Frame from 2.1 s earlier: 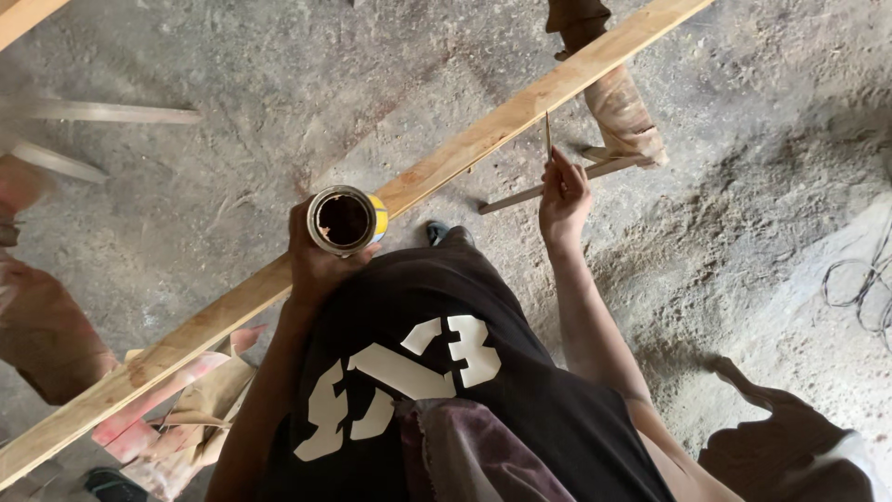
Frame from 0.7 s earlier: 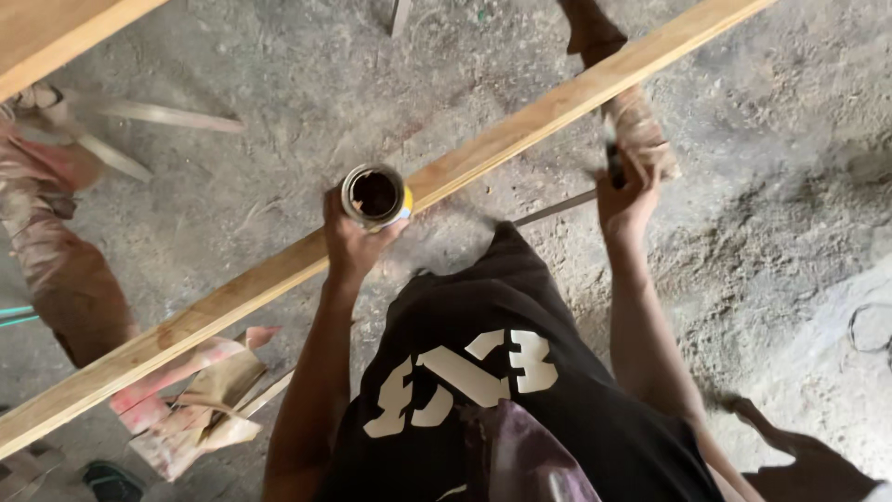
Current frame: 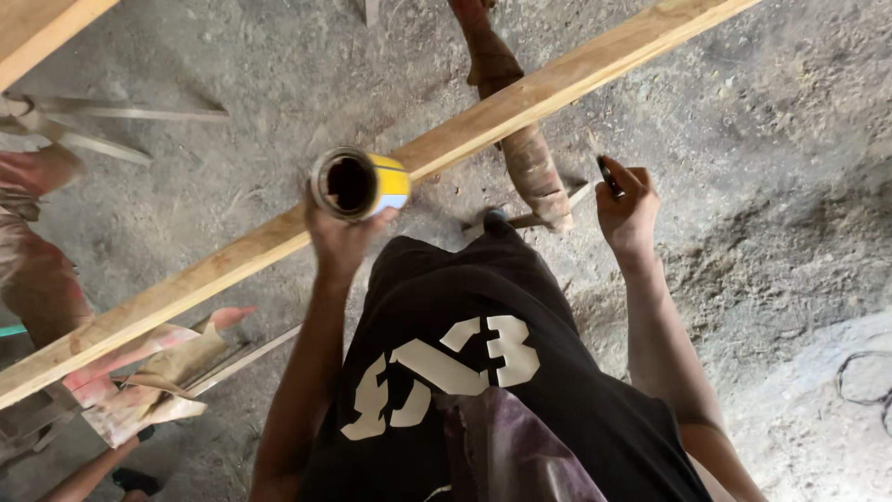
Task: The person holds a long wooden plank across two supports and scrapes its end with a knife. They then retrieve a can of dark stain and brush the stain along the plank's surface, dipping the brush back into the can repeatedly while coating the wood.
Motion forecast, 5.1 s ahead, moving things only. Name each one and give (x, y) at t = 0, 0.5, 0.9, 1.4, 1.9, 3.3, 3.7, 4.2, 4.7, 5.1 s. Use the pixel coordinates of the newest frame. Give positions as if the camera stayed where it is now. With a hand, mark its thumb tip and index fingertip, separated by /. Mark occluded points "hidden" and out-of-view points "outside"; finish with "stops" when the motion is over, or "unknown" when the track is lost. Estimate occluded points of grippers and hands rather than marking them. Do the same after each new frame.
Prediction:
small yellow can: (357, 185) (426, 138) (425, 140) (428, 140) (426, 141) (427, 144) (426, 146) (430, 144) (467, 138) (463, 120)
dark-handled knife: (604, 167) (609, 173) (625, 97) (622, 90) (639, 78) (642, 92) (682, 72) (674, 50) (561, 104) (507, 118)
left hand: (397, 211)/(353, 172) (456, 166)/(420, 126) (455, 165)/(417, 124) (458, 168)/(429, 131) (457, 170)/(422, 129) (459, 169)/(430, 136) (456, 171)/(427, 134) (464, 168)/(428, 130) (469, 170)/(436, 110) (468, 160)/(433, 95)
right hand: (606, 185)/(606, 159) (611, 176)/(607, 155) (631, 117)/(628, 97) (622, 115)/(624, 86) (656, 93)/(641, 76) (643, 108)/(647, 80) (693, 93)/(689, 66) (674, 74)/(660, 62) (607, 125)/(584, 103) (548, 124)/(536, 115)

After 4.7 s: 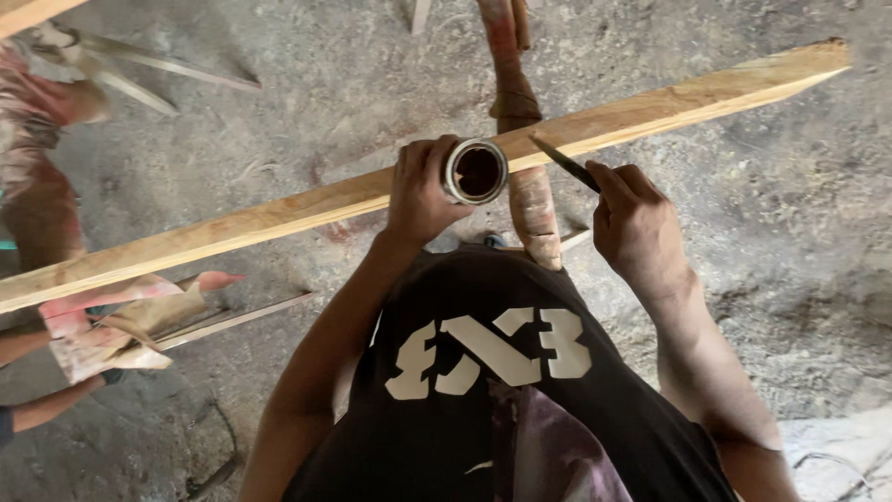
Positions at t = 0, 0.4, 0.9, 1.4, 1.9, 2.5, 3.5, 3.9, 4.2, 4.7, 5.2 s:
small yellow can: (475, 172) (475, 154) (487, 171) (469, 159) (453, 151) stops
dark-handled knife: (567, 163) (514, 165) (526, 173) (538, 181) (727, 139) (730, 131) (682, 123) (677, 123) (711, 109) (704, 113) (671, 135)
left hand: (471, 202)/(451, 140) (473, 192)/(452, 125) (475, 200)/(471, 134) (478, 195)/(456, 134) (474, 184)/(458, 138) stops
right hand: (606, 192)/(588, 168) (550, 179)/(541, 169) (510, 195)/(506, 186) (580, 183)/(574, 189) (746, 177)/(738, 144) (763, 150)/(745, 141) (711, 140)/(697, 118) (695, 133)/(676, 119) (744, 117)/(714, 97) (717, 131)/(702, 109) (704, 141)/(688, 122)

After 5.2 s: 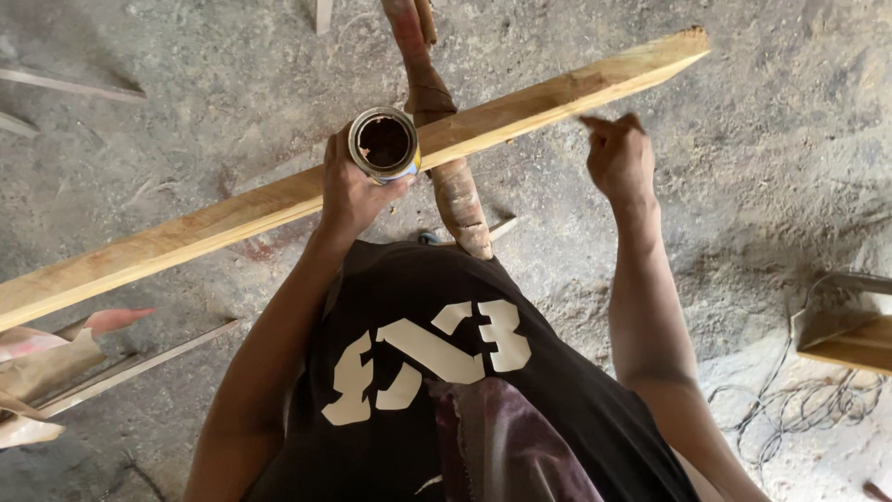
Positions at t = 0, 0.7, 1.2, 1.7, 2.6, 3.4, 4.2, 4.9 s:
small yellow can: (383, 145) (378, 149) (288, 201) (227, 355) (217, 424) (207, 387) (195, 396) (184, 393)
dark-handled knife: (581, 119) (567, 128) (548, 184) (381, 185) (278, 294) (209, 373) (222, 363) (237, 288)
left hand: (409, 181)/(384, 129) (404, 181)/(379, 135) (331, 226)/(289, 190) (269, 351)/(211, 353) (252, 422)/(201, 425) (243, 392)/(166, 389) (229, 403)/(144, 402) (239, 411)/(144, 385)
right hand: (610, 122)/(595, 105) (585, 134)/(573, 120) (561, 199)/(556, 182) (406, 194)/(396, 189) (288, 292)/(276, 286) (242, 359)/(213, 366) (253, 349)/(228, 364) (255, 309)/(253, 301)

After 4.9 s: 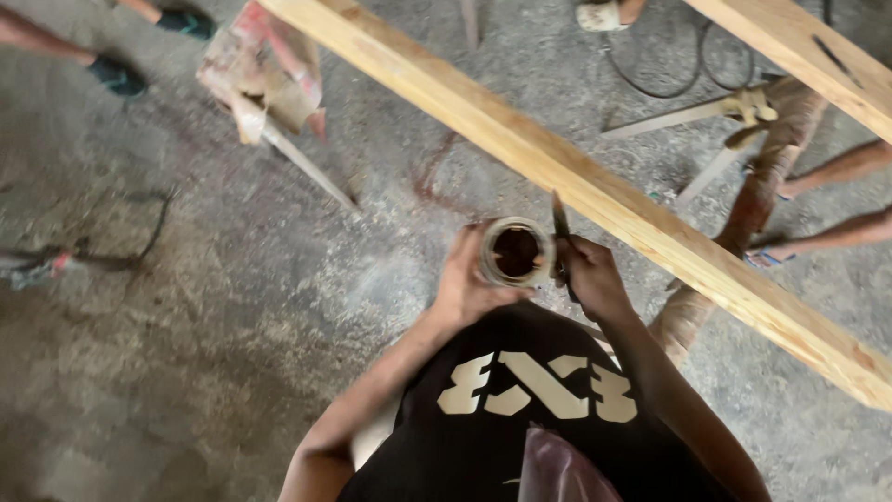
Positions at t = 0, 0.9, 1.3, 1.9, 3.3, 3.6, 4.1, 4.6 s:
small yellow can: (516, 252) (483, 250) (422, 211) (341, 138) (280, 71) (279, 84) (275, 83) (265, 90)
dark-handled knife: (562, 230) (510, 196) (447, 163) (410, 86) (366, 16) (369, 18) (359, 10) (364, 9)
left hand: (532, 300)/(497, 221) (512, 297)/(469, 212) (451, 243)/(393, 183) (371, 158)/(305, 119) (307, 96)/(245, 43) (310, 105)/(248, 56) (300, 110)/(242, 54) (294, 113)/(232, 65)
right hand: (557, 252)/(551, 245) (507, 265)/(510, 227) (454, 198)/(455, 205) (432, 78)/(416, 69) (398, 27)/(376, 11) stops

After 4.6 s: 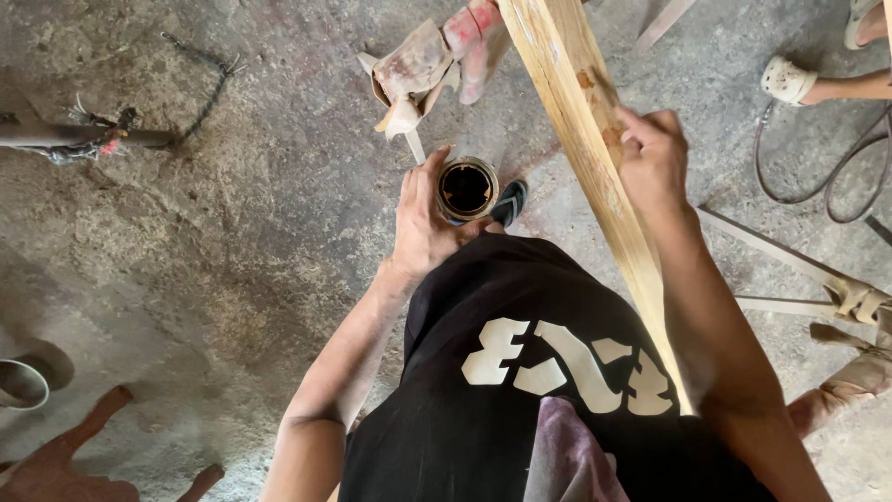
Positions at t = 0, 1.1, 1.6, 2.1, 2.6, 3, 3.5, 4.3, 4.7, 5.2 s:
small yellow can: (466, 191) (452, 189) (450, 193) (453, 195) (463, 195) (472, 199) (474, 202) (453, 198) (463, 203) (540, 231)
dark-handled knife: (608, 92) (585, 109) (589, 94) (590, 127) (642, 163) (632, 158) (605, 155) (610, 131) (594, 254) (617, 317)
left hand: (482, 224)/(444, 148) (474, 222)/(427, 151) (473, 225)/(426, 155) (473, 229)/(429, 156) (478, 226)/(444, 154) (487, 232)/(458, 156) (488, 235)/(462, 159) (474, 233)/(436, 158) (476, 236)/(454, 159) (535, 269)/(549, 189)
right hand: (631, 137)/(617, 109) (609, 149)/(606, 120) (606, 133)/(611, 112) (614, 169)/(603, 136) (648, 204)/(650, 174) (631, 203)/(635, 173) (614, 197)/(614, 166) (615, 185)/(619, 152) (597, 288)/(598, 263) (611, 347)/(621, 328)

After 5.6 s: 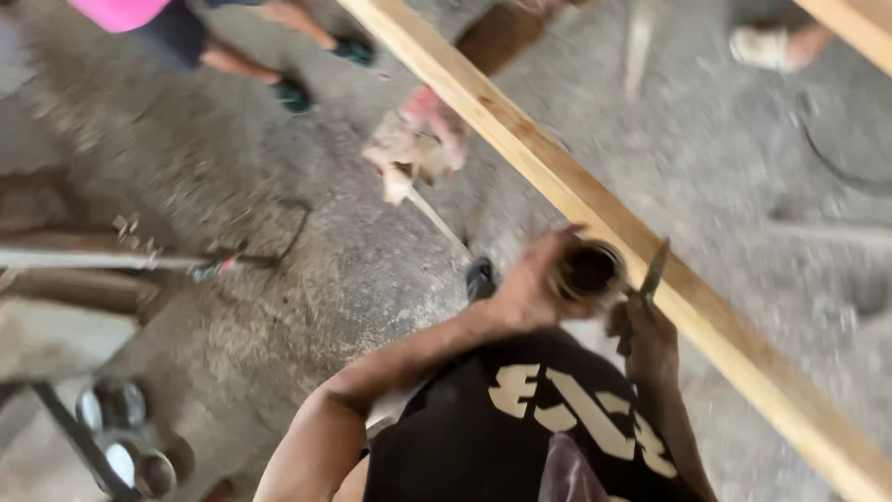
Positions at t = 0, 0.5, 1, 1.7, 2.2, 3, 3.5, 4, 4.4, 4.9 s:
small yellow can: (587, 273) (530, 288) (321, 254) (159, 144) (71, 114) outside outside outside outside outside
dark-handled knife: (651, 279) (551, 206) (401, 183) (223, 112) (119, 93) outside outside outside outside outside
left hand: (596, 314)/(583, 231) (545, 340)/(514, 250) (387, 289)/(371, 236) (202, 154)/(122, 112) (121, 124)/(30, 102) outside outside outside outside outside
right hand: (626, 306)/(618, 304) (534, 296)/(531, 269) (420, 263)/(413, 238) (236, 138)/(239, 150) (136, 99)/(138, 121) (11, 20)/outside outside outside outside outside

